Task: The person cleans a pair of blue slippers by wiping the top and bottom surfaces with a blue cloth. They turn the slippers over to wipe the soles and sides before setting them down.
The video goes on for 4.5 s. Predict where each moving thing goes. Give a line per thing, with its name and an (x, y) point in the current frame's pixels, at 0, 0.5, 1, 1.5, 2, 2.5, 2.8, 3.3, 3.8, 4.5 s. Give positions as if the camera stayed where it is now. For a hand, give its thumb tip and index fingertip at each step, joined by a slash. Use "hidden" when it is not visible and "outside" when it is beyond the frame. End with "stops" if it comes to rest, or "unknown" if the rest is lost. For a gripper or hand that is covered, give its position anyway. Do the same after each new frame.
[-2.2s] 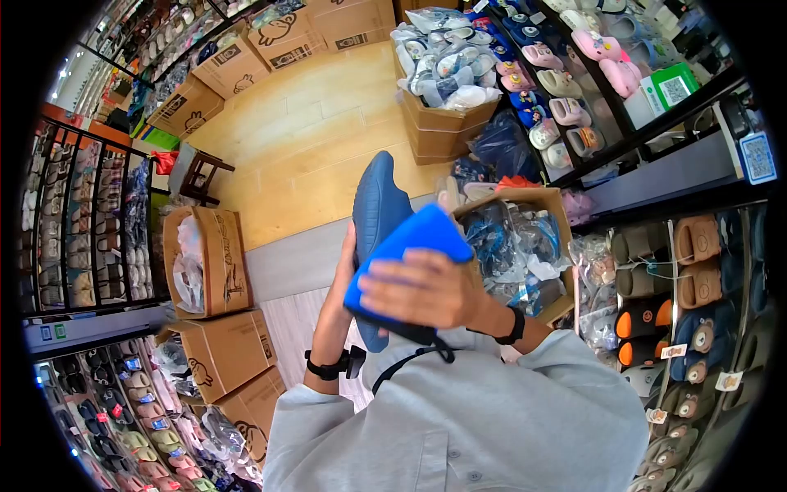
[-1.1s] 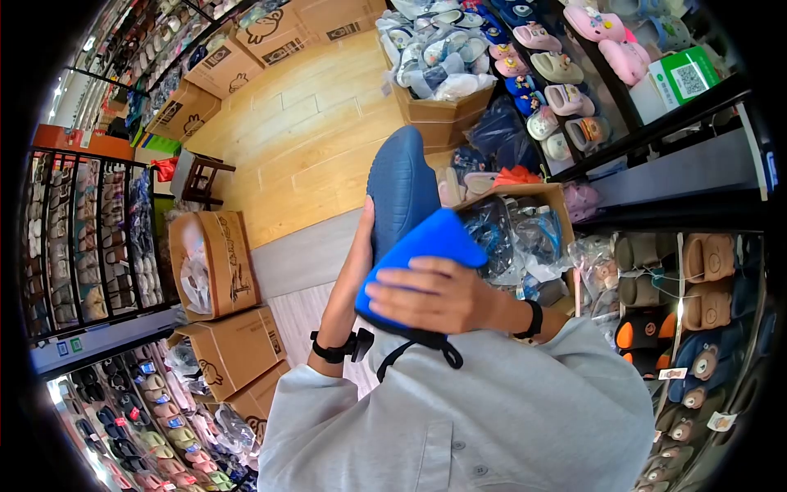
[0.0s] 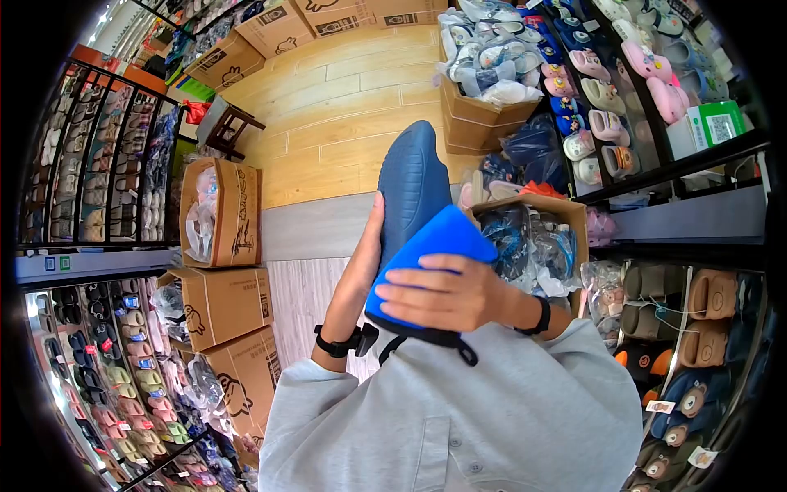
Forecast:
dark blue slipper: (407, 215) (388, 218) (383, 222) (384, 219) (390, 223) (390, 227) (383, 225) (378, 221) (378, 219) (387, 225)
bright blue cloth with black edge: (430, 271) (419, 277) (410, 267) (407, 272) (419, 266) (417, 272) (435, 242) (418, 248) (413, 251) (414, 271)
left hand: (375, 190)/(429, 205) (351, 193)/(405, 202) (341, 200)/(404, 204) (346, 196)/(400, 205) (353, 199)/(406, 206) (352, 203)/(403, 208) (350, 201)/(402, 206) (342, 193)/(394, 194) (343, 196)/(395, 199) (353, 201)/(406, 208)
right hand: (415, 305)/(390, 302) (404, 310)/(379, 310) (403, 295)/(374, 285) (396, 303)/(366, 298) (407, 295)/(379, 293) (408, 303)/(381, 301) (414, 267)/(396, 248) (405, 277)/(378, 269) (401, 278)/(373, 268) (405, 305)/(376, 298)

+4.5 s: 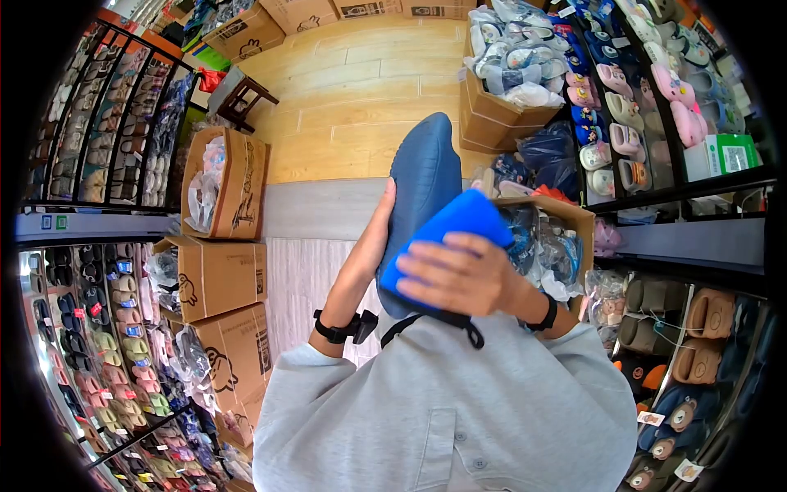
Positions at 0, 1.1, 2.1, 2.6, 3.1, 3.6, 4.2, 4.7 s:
dark blue slipper: (416, 204) (405, 205) (413, 199) (413, 202) (410, 200) (433, 189) (490, 145) (529, 112)
bright blue cloth with black edge: (446, 252) (467, 213) (457, 229) (443, 242) (441, 245) (449, 248) (489, 213) (523, 163)
left hand: (386, 175)/(434, 191) (385, 175)/(431, 185) (387, 175)/(431, 189) (382, 178)/(432, 194) (380, 176)/(424, 196) (410, 160)/(435, 190) (477, 115)/(473, 144) (520, 81)/(508, 107)
right hand: (432, 286)/(405, 276) (449, 236)/(430, 218) (443, 250)/(416, 240) (429, 267)/(403, 259) (426, 271)/(401, 263) (427, 274)/(402, 264) (463, 235)/(446, 215) (495, 171)/(490, 138)

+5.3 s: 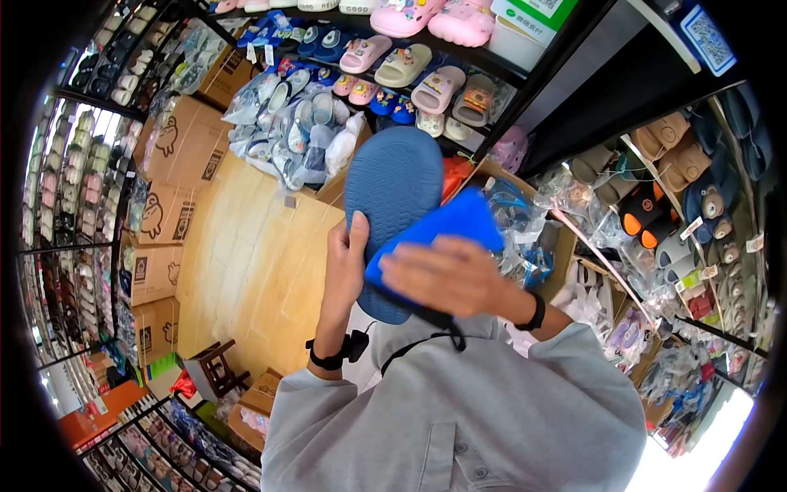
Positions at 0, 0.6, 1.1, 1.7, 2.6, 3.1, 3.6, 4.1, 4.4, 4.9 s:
dark blue slipper: (390, 215) (481, 217) (526, 238) (504, 233) (422, 221) (404, 257) (478, 368) (560, 412) (591, 408) (641, 418)
bright blue cloth with black edge: (435, 251) (572, 215) (610, 288) (577, 314) (413, 319) (379, 351) (467, 450) (541, 477) (595, 481) (643, 455)
left hand: (355, 208)/(371, 226) (461, 196)/(460, 200) (508, 211)/(528, 218) (475, 221)/(509, 217) (381, 179)/(454, 216) (364, 221)/(430, 257) (458, 358)/(489, 349) (575, 402)/(567, 403) (601, 398)/(592, 402) (656, 405)/(643, 414)
right hand: (418, 284)/(393, 271) (532, 242)/(562, 201) (584, 291)/(606, 274) (547, 330)/(545, 319) (383, 338)/(353, 317) (355, 366)/(322, 351) (442, 457)/(429, 457) (521, 482)/(530, 480) (584, 481)/(597, 479) (636, 453)/(646, 449)

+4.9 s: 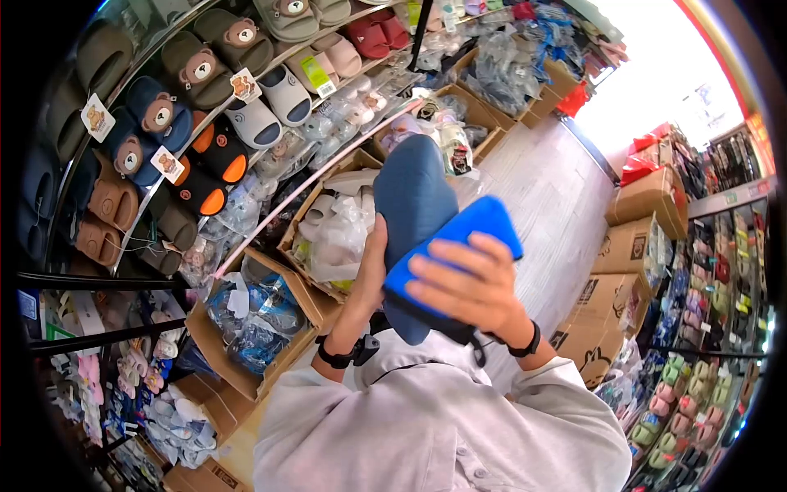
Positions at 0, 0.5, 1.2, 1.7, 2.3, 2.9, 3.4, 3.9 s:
dark blue slipper: (409, 226) (418, 164) (401, 209) (419, 202) (434, 211) (403, 238) (407, 256) (411, 254)
bright blue cloth with black edge: (453, 263) (484, 191) (485, 141) (496, 132) (494, 153) (481, 218) (485, 200) (474, 191)
left hand: (371, 205)/(418, 207) (373, 164)/(408, 149) (371, 214)/(383, 178) (380, 200)/(393, 171) (392, 209)/(404, 185) (363, 247)/(378, 203) (364, 257)/(380, 221) (369, 254)/(384, 228)
right hand: (435, 285)/(414, 275) (479, 222)/(467, 220) (479, 183)/(474, 150) (495, 159)/(481, 138) (483, 191)/(487, 155) (484, 255)/(469, 255) (480, 227)/(466, 215) (469, 205)/(455, 189)

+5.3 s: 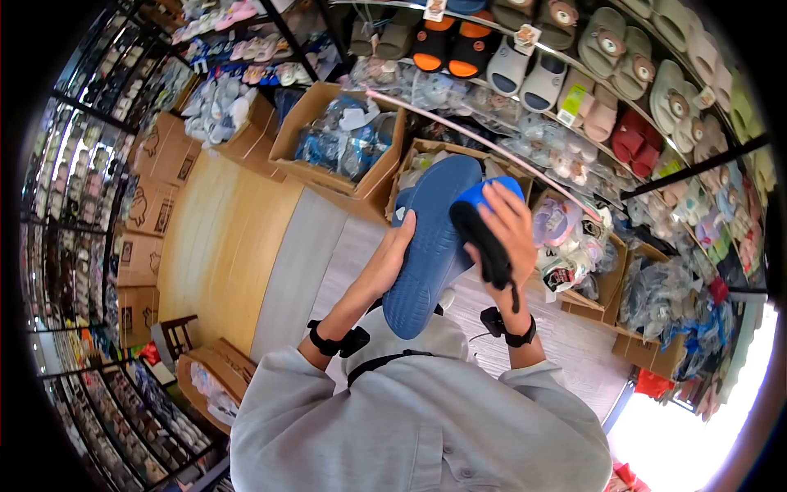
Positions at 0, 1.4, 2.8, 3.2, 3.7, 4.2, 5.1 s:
dark blue slipper: (432, 244) (199, 233) (162, 366) (176, 415) (184, 433) (192, 460) (214, 488)
bright blue cloth with black edge: (482, 221) (187, 259) (121, 341) (153, 408) (162, 430) (160, 453) outside
left hand: (407, 205)/(436, 219) (172, 236)/(208, 214) (158, 389)/(163, 366) (177, 430)/(174, 406) (187, 442)/(183, 428) (197, 467)/(189, 457) outside/(210, 483)
right hand: (455, 236)/(473, 202) (193, 276)/(178, 278) (125, 347)/(116, 350) (167, 411)/(162, 419) (168, 427)/(169, 438) (162, 447)/(163, 457) outside

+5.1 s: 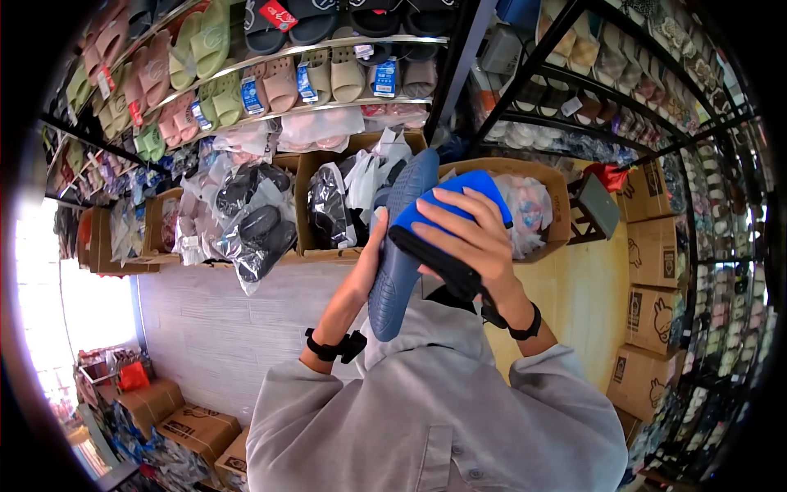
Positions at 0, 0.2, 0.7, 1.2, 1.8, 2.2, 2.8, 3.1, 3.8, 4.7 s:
dark blue slipper: (391, 246) (403, 211) (398, 197) (377, 215) (366, 213) (370, 212) (361, 211) stops
bright blue cloth with black edge: (449, 228) (419, 255) (419, 238) (406, 247) (378, 259) (385, 247) (366, 267) (384, 237) (378, 258) (370, 262)
left hand: (377, 207)/(416, 216) (377, 186)/(426, 205) (374, 174)/(422, 198) (359, 198)/(395, 206) (348, 205)/(374, 195) (346, 196)/(390, 209) (331, 184)/(384, 198) (338, 192)/(379, 203) (338, 186)/(384, 200) (333, 195)/(370, 198)
right hand: (419, 259)/(414, 222) (404, 289)/(373, 277) (397, 281)/(373, 256) (379, 286)/(363, 259) (356, 291)/(332, 282) (358, 286)/(343, 258) (352, 299)/(323, 290) (359, 270)/(345, 238) (366, 289)/(339, 276) (355, 295)/(332, 279)

